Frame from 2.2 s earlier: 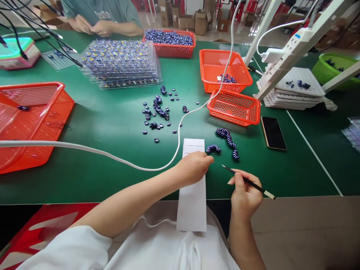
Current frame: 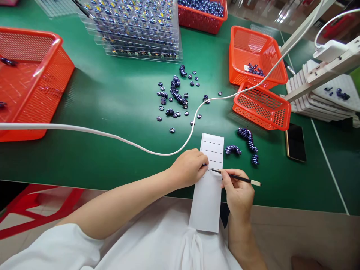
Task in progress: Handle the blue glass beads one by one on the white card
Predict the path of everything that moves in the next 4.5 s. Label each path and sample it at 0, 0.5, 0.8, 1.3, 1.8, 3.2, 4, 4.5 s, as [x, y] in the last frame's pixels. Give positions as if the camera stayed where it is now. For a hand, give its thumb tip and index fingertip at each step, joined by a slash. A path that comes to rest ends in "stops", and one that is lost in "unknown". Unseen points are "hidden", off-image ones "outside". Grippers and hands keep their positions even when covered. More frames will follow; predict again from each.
black tweezers with a pale end: [236, 177] [242, 179] [248, 184] [242, 183] [242, 185] [254, 186] [257, 189] [255, 189]
blue glass bead: hidden hidden [200, 165] [208, 168] hidden hidden [222, 170] [221, 170]
left hand: [205, 166]/[205, 167] [205, 167]/[206, 167] [206, 165]/[209, 165] [205, 176]/[209, 178] [206, 178]/[210, 179] [212, 173]/[213, 170] [221, 169]/[225, 168] [219, 175]/[223, 170]
right hand: [223, 172]/[225, 173] [230, 174]/[232, 174] [235, 178]/[234, 179] [229, 177]/[229, 177] [230, 180]/[229, 179] [243, 180]/[243, 182] [248, 181]/[250, 184] [242, 181]/[244, 182]

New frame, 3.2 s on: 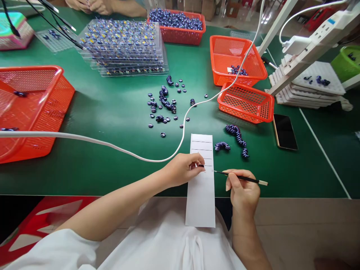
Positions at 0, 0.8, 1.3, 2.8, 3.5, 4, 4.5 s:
black tweezers with a pale end: [242, 177] [245, 179] [243, 180] [234, 187] [235, 183] [236, 182] [245, 183]
left hand: [203, 169]/[203, 167] [210, 165]/[215, 164] [209, 170]/[214, 165] [208, 169]/[214, 166] [208, 169]/[214, 166] [208, 170]/[215, 166] [173, 138]/[175, 122]
right hand: [231, 172]/[233, 175] [236, 173]/[239, 175] [231, 173]/[233, 174] [220, 180]/[222, 176] [221, 176]/[223, 175] [224, 176]/[225, 174] [232, 176]/[234, 176]

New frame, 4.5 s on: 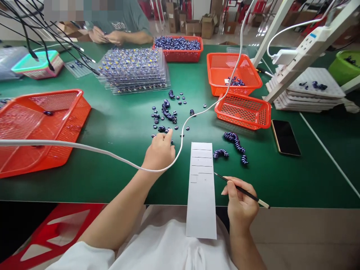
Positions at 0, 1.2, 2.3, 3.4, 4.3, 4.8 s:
black tweezers with a pale end: [243, 191] [243, 188] [231, 182] [241, 185] [243, 187] [240, 188]
left hand: [173, 147]/[175, 131] [202, 169]/[209, 167] [198, 186]/[202, 185] [204, 173]/[202, 174] [209, 179]/[211, 172] [208, 177]/[213, 171]
right hand: [230, 183]/[232, 183] [232, 182]/[233, 181] [218, 179]/[220, 180] [231, 179]/[232, 180] [233, 179]/[236, 182] [227, 181]/[229, 181]

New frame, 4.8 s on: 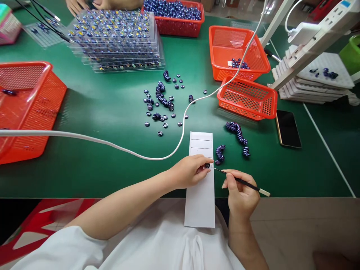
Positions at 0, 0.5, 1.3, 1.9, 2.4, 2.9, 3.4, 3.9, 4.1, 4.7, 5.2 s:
black tweezers with a pale end: [242, 181] [245, 181] [232, 183] [248, 180] [244, 183] [243, 183] [243, 184] [243, 185] stops
right hand: [229, 175]/[231, 174] [234, 175]/[238, 177] [223, 182]/[227, 180] [236, 173]/[240, 175] [230, 175]/[232, 176] [228, 176]/[230, 175] [228, 176]/[230, 176] [226, 178]/[230, 176] stops

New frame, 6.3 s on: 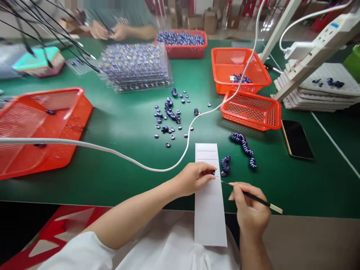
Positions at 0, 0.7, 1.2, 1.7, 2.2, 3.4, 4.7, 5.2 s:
black tweezers with a pale end: [252, 197] [268, 203] [268, 201] [252, 190] [230, 182] [229, 181] [240, 190] [238, 188]
blue glass bead: hidden hidden hidden [196, 171] [192, 175] [192, 176] [213, 177] [211, 177]
left hand: [212, 175]/[215, 170] [225, 178]/[223, 176] [221, 176]/[222, 177] [192, 173]/[200, 173] [194, 179]/[201, 179] [194, 179]/[199, 180] [214, 179]/[216, 176] [214, 182]/[218, 175]
right hand: [235, 188]/[237, 188] [257, 192]/[260, 193] [256, 191]/[260, 193] [237, 183]/[237, 182] [217, 177]/[220, 178] [216, 177]/[219, 177] [234, 186]/[236, 187] [230, 185]/[232, 185]

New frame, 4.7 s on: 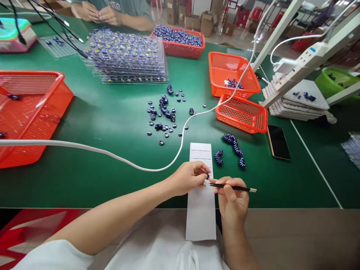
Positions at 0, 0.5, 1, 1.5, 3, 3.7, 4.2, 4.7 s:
left hand: [207, 178]/[209, 175] [208, 181]/[211, 174] [205, 181]/[210, 175] [205, 181]/[210, 175] [203, 180]/[208, 175] [203, 180]/[208, 175] [204, 182]/[209, 176] [176, 147]/[175, 130]
right hand: [227, 184]/[229, 185] [224, 183]/[225, 183] [227, 181]/[229, 183] [222, 183]/[223, 183] [218, 188]/[219, 185] [218, 185]/[217, 184] [218, 183]/[218, 180] unknown

